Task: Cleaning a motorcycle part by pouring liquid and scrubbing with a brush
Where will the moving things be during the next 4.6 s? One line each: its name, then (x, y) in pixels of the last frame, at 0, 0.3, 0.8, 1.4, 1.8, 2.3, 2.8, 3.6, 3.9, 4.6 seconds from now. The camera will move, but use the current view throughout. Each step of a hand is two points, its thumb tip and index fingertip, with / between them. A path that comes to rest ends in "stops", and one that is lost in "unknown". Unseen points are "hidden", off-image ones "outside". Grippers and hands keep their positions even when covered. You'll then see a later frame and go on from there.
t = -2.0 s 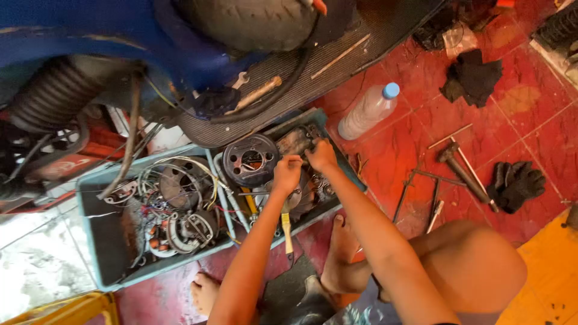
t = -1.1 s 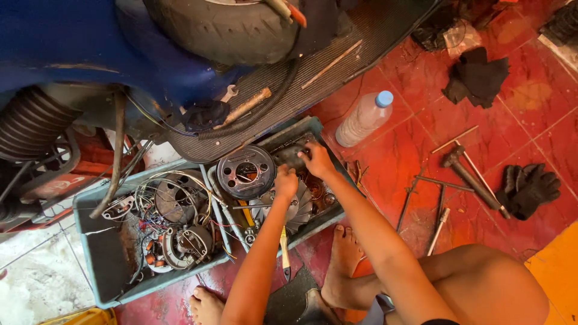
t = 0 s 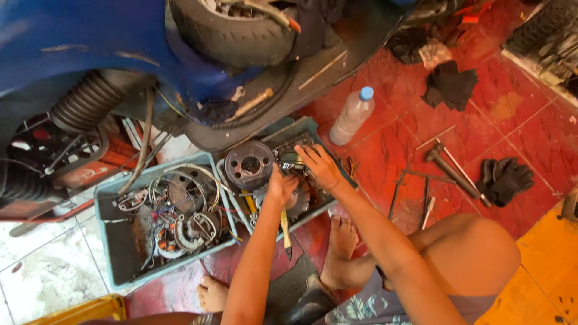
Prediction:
olive metal engine cover: (291, 161) (292, 164) (298, 171) (255, 184) (236, 213) (241, 205) (234, 215) (258, 188) (237, 195) (273, 174)
left hand: (273, 162)/(285, 174) (277, 165)/(282, 171) (281, 159)/(285, 161) (185, 189)/(184, 183) (169, 213)/(203, 192) (214, 221)/(204, 187) (249, 219)/(197, 200) (302, 277)/(287, 281) (314, 287)/(307, 286) (331, 287)/(338, 280)
right hand: (308, 159)/(297, 147) (297, 179)/(288, 173) (317, 169)/(301, 158) (281, 152)/(267, 150) (270, 186)/(252, 186) (254, 192)/(254, 215) (248, 226)/(244, 221) (266, 206)/(259, 197) (244, 218)/(236, 207) (282, 192)/(280, 179)

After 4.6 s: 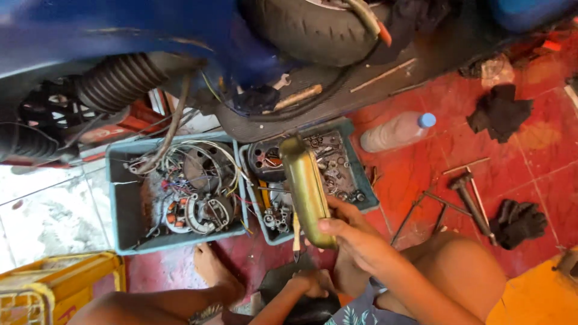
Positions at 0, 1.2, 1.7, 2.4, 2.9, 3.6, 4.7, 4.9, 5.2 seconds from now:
olive metal engine cover: (307, 192) (286, 230) (271, 244) (267, 228) (265, 223) (255, 213) (257, 219) (259, 219) (265, 217)
plastic bottle with blue cap: (396, 133) (396, 133) (396, 133) (396, 133) (369, 125) (354, 183) (357, 226) (363, 228) (368, 230)
left hand: (328, 296)/(334, 288) (246, 224)/(278, 197) (230, 230)/(267, 197) (232, 210)/(274, 196) (226, 204)/(280, 193) (215, 199)/(263, 184) (228, 205)/(266, 188) (230, 203)/(268, 189) (236, 202)/(275, 189)
right hand: (319, 225)/(314, 199) (290, 285)/(308, 217) (287, 280)/(279, 241) (370, 141)/(421, 140) (360, 141)/(390, 110) (350, 211)/(364, 161) (344, 242)/(331, 205) (346, 242)/(333, 206) (350, 241)/(333, 209)

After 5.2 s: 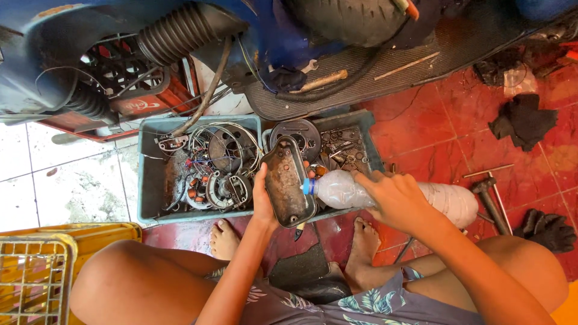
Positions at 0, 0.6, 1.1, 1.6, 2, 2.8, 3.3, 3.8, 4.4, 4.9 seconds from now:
olive metal engine cover: (288, 181) (288, 183) (292, 184) (292, 185) (289, 184) (290, 185) (297, 189) (293, 189) (286, 185) (286, 185)
plastic bottle with blue cap: (391, 195) (384, 198) (396, 196) (400, 194) (400, 190) (402, 184) (404, 182) (398, 187) (407, 183) (408, 188)
left hand: (263, 162)/(299, 157) (262, 162)/(297, 157) (277, 161)/(298, 160) (278, 164)/(301, 163) (270, 165)/(298, 161) (276, 163)/(298, 163) (289, 169)/(306, 173) (281, 166)/(299, 170) (267, 166)/(297, 166) (272, 169)/(296, 163)
right hand: (371, 210)/(356, 177) (364, 213)/(354, 181) (373, 208)/(357, 177) (375, 207)/(358, 179) (377, 203)/(361, 173) (378, 196)/(365, 168) (378, 192)/(360, 166) (372, 197)/(352, 174) (382, 196)/(359, 176) (379, 202)/(360, 182)

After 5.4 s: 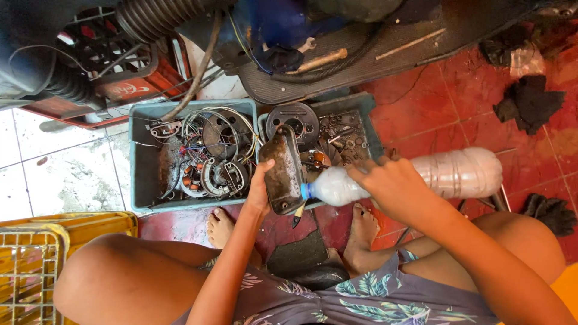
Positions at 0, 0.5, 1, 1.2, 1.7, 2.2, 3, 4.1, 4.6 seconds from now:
olive metal engine cover: (281, 171) (280, 171) (283, 173) (282, 171) (282, 168) (276, 164) (288, 173) (287, 175) (297, 178)
plastic bottle with blue cap: (403, 180) (386, 175) (404, 94) (426, 93) (408, 118) stops
yellow paintbrush with black tip: (299, 212) (299, 212) (299, 212) (299, 212) (299, 212) (311, 201) hidden (275, 192) (298, 188)
left hand: (275, 159)/(287, 159) (272, 154)/(290, 150) (266, 162)/(295, 151) (264, 158)/(294, 150) (255, 150)/(292, 149) (250, 147)/(283, 142) (261, 146)/(291, 144) (261, 149)/(272, 153) (276, 149)/(305, 157)
right hand: (374, 194)/(353, 172) (370, 190)/(344, 163) (394, 109)/(419, 85) (417, 103)/(440, 90) (392, 134)/(426, 144) (302, 228)/(302, 194) (313, 181)/(315, 181) (314, 213)/(312, 216) (311, 207)/(317, 210)

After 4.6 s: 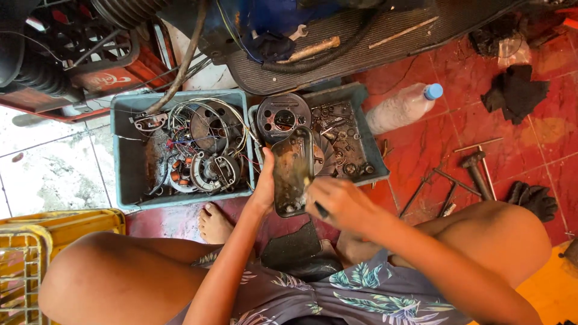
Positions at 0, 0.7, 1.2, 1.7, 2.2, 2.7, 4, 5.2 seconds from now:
olive metal engine cover: (292, 172) (277, 165) (276, 163) (277, 163) (292, 173) (286, 169) (279, 168) (284, 158)
yellow paintbrush with black tip: (312, 196) (311, 196) (310, 195) (306, 194) (306, 202) (300, 208) (310, 179) (320, 169)
left hand: (270, 143)/(299, 150) (233, 141)/(261, 141) (235, 145)/(259, 144) (246, 138)/(277, 137) (281, 157)/(293, 153) (270, 158)/(281, 152) (255, 150)/(264, 152) (254, 131)/(286, 134)
right hand: (307, 201)/(312, 204) (309, 202)/(301, 203) (308, 205)/(302, 205) (303, 206)/(298, 206) (297, 211)/(302, 210) (296, 216)/(300, 217) (303, 184)/(295, 186) (311, 173)/(305, 176)

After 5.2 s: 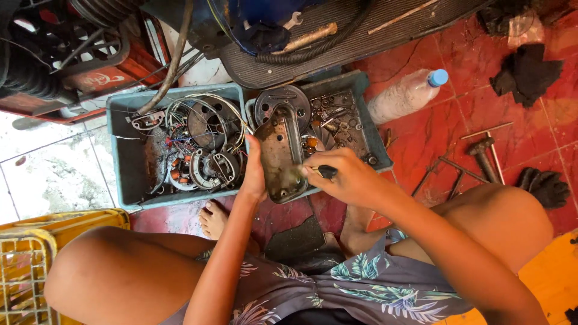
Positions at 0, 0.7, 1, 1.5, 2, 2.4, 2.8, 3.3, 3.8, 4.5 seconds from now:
yellow paintbrush with black tip: (311, 172) (318, 161) (312, 169) (308, 187) (316, 176) (310, 187) (310, 189) (306, 184) (304, 164) (302, 182)
left hand: (247, 129)/(282, 129) (254, 128)/(290, 129) (246, 123)/(285, 124) (245, 129)/(282, 130) (253, 131)/(278, 133) (259, 131)/(274, 131) (258, 132)/(265, 138) (252, 130)/(263, 134) (262, 138)/(297, 138) (237, 133)/(267, 132)
right hand: (307, 171)/(300, 174) (318, 169)/(310, 165) (313, 173)/(305, 172) (305, 197)/(299, 198) (316, 183)/(310, 182) (306, 190)/(306, 192) (300, 198)/(302, 198) (297, 189)/(302, 191) (298, 173)/(295, 164) (299, 187)/(290, 185)

